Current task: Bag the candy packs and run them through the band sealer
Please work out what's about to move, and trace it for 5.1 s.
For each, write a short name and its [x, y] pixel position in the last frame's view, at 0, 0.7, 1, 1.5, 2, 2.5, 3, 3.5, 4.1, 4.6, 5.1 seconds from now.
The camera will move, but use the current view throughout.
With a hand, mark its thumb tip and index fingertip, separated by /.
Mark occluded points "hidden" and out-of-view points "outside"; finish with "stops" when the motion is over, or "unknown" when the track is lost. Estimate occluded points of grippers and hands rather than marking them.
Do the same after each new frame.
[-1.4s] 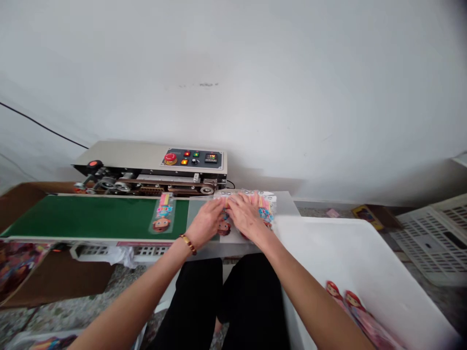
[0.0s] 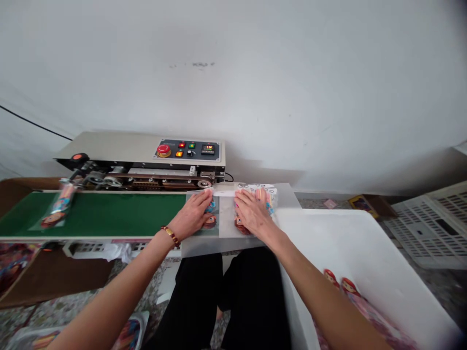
doll-print candy pack: [209, 212] [115, 208] [115, 208] [115, 208] hidden hidden hidden hidden hidden hidden hidden
doll-print candy pack: [242, 213] [219, 211] [189, 210] [122, 208] [122, 208] hidden hidden hidden hidden hidden hidden
doll-print candy pack: hidden [241, 213] [233, 214] [225, 212] [196, 210] [130, 209] [130, 209] hidden hidden hidden hidden
doll-print candy pack: hidden hidden hidden [238, 214] [234, 215] [215, 209] [155, 210] [155, 210] hidden hidden hidden
doll-print candy pack: hidden hidden hidden hidden hidden [243, 213] [233, 214] [203, 210] [124, 209] [124, 209] hidden
doll-print candy pack: hidden hidden hidden hidden hidden hidden hidden [243, 209] [226, 213] [177, 205] [113, 208]
doll-print candy pack: hidden hidden hidden hidden hidden hidden hidden hidden [246, 213] [220, 212] [205, 208]
doll-print candy pack: hidden hidden hidden hidden hidden hidden hidden hidden hidden [252, 207] [241, 210]
left hand: [209, 214]/[215, 198] [223, 212]/[228, 200] [189, 208]/[194, 198] [224, 209]/[230, 198] [195, 206]/[200, 197] [214, 208]/[221, 196] [227, 209]/[231, 198] [202, 208]/[204, 198] [228, 213]/[235, 200] [192, 207]/[196, 198] [204, 211]/[210, 198]
right hand: [236, 206]/[232, 203] [246, 207]/[239, 202] [233, 208]/[228, 203] [245, 209]/[237, 204] [238, 209]/[232, 204] [240, 208]/[233, 203] [237, 206]/[228, 201] [242, 209]/[237, 202] [245, 210]/[237, 204] [226, 210]/[217, 204] [244, 212]/[240, 204]

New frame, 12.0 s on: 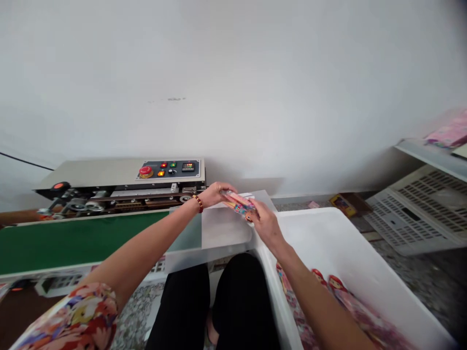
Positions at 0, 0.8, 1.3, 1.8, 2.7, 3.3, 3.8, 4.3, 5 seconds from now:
stack of pink candy packs: [239, 204] [212, 221] [209, 221] [221, 224] [216, 221] [208, 219] [213, 222] stops
left hand: [235, 201]/[235, 196] [189, 229]/[197, 213] unknown
right hand: [252, 211]/[245, 198] [215, 239]/[211, 221] [210, 227]/[212, 212] [215, 221]/[223, 206] [231, 229]/[232, 215] [210, 222]/[209, 210] unknown

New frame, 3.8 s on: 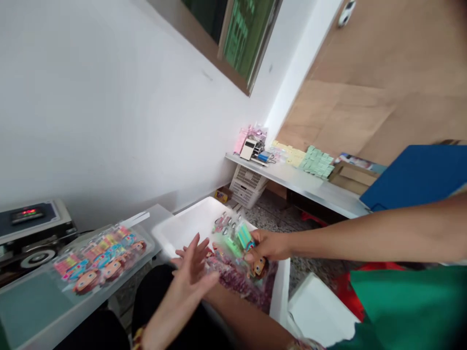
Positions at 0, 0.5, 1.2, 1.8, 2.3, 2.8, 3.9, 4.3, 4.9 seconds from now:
stack of pink candy packs: [101, 260] [101, 260] [101, 260] [101, 260] [101, 260] [101, 260] [101, 260] [101, 260] [110, 263]
bunch of green candy packs: [241, 243] [226, 245] [216, 262] [233, 254] [220, 264] [213, 268] [183, 244] stops
doll-print candy pack: hidden hidden hidden hidden hidden hidden hidden [81, 268] [78, 277]
left hand: [213, 264]/[202, 234] [223, 229]/[218, 228] [219, 246]/[215, 236] [231, 256]/[222, 259] [222, 265]/[212, 254] [212, 271]/[201, 258] [123, 342]/[122, 327] [69, 292]/[68, 289] [85, 277]/[84, 263]
right hand: [236, 263]/[233, 262] [204, 286]/[202, 280] [230, 262]/[219, 236] [229, 262]/[230, 246] [214, 272]/[215, 258] [206, 273]/[203, 258] [181, 252]/[181, 237] [185, 213]/[185, 209] [107, 251]/[98, 250]

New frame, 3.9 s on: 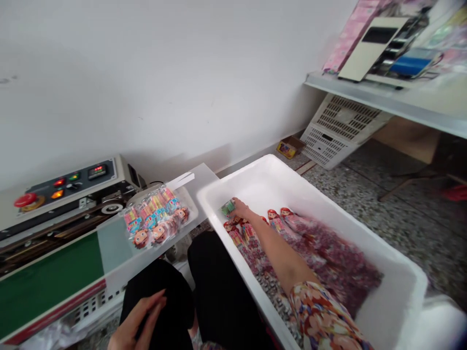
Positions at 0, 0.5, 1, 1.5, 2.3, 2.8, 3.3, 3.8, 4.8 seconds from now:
stack of pink candy packs: [155, 219] [155, 219] [159, 222] [164, 219] [170, 213] [171, 212] [171, 212] [169, 212] [161, 213]
bunch of green candy packs: [230, 210] [221, 214] stops
doll-print candy pack: hidden [128, 228] [130, 234] [117, 235] outside outside hidden hidden hidden
doll-print candy pack: hidden hidden hidden [142, 229] [130, 229] [66, 264] [66, 264] [66, 264] hidden
doll-print candy pack: hidden hidden hidden hidden [151, 223] [132, 228] [105, 244] outside hidden
doll-print candy pack: hidden hidden hidden hidden hidden hidden [135, 228] [119, 232] outside
doll-print candy pack: hidden hidden hidden hidden hidden hidden hidden [130, 227] [98, 246]
left hand: [158, 312]/[162, 292] [119, 251]/[124, 243] [141, 231]/[139, 218] [124, 236]/[130, 226] [138, 226]/[139, 211] [119, 235]/[124, 220] [103, 247]/[106, 231] [134, 232]/[134, 214] [104, 247]/[107, 231]
right hand: [229, 215]/[229, 198] [227, 182]/[228, 175] [153, 212]/[149, 208] [151, 211]/[149, 210] [156, 208]/[154, 207] [138, 211]/[135, 208] [146, 215]/[143, 212] [161, 208]/[156, 204] [142, 215]/[140, 211]

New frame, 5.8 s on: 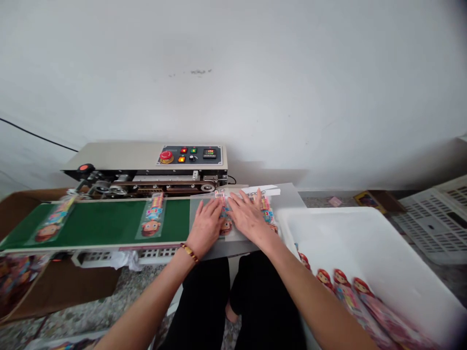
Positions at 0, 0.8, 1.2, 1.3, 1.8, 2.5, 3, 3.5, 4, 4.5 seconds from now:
doll-print candy pack: [224, 216] [229, 222] [226, 241] [228, 236] [219, 241] [212, 216] [144, 217] [144, 217] hidden hidden
doll-print candy pack: hidden hidden hidden hidden hidden [254, 220] [226, 214] [226, 213] [223, 214] [170, 215]
doll-print candy pack: hidden hidden hidden hidden hidden hidden hidden hidden [250, 214] [226, 214]
left hand: [217, 217]/[221, 205] [217, 203]/[219, 199] [219, 206]/[217, 211] [219, 205]/[220, 210] [212, 203]/[214, 198] [210, 218]/[214, 203] [219, 216]/[226, 205] [227, 218]/[229, 200] [224, 217]/[228, 199] [199, 212]/[203, 204]
right hand: [231, 208]/[226, 202] [236, 200]/[238, 203] [234, 203]/[235, 204] [235, 203]/[235, 207] [230, 201]/[228, 204] [257, 209]/[251, 202] [234, 205]/[232, 199] [234, 193]/[226, 195] [248, 197]/[240, 196] [233, 210]/[228, 204]

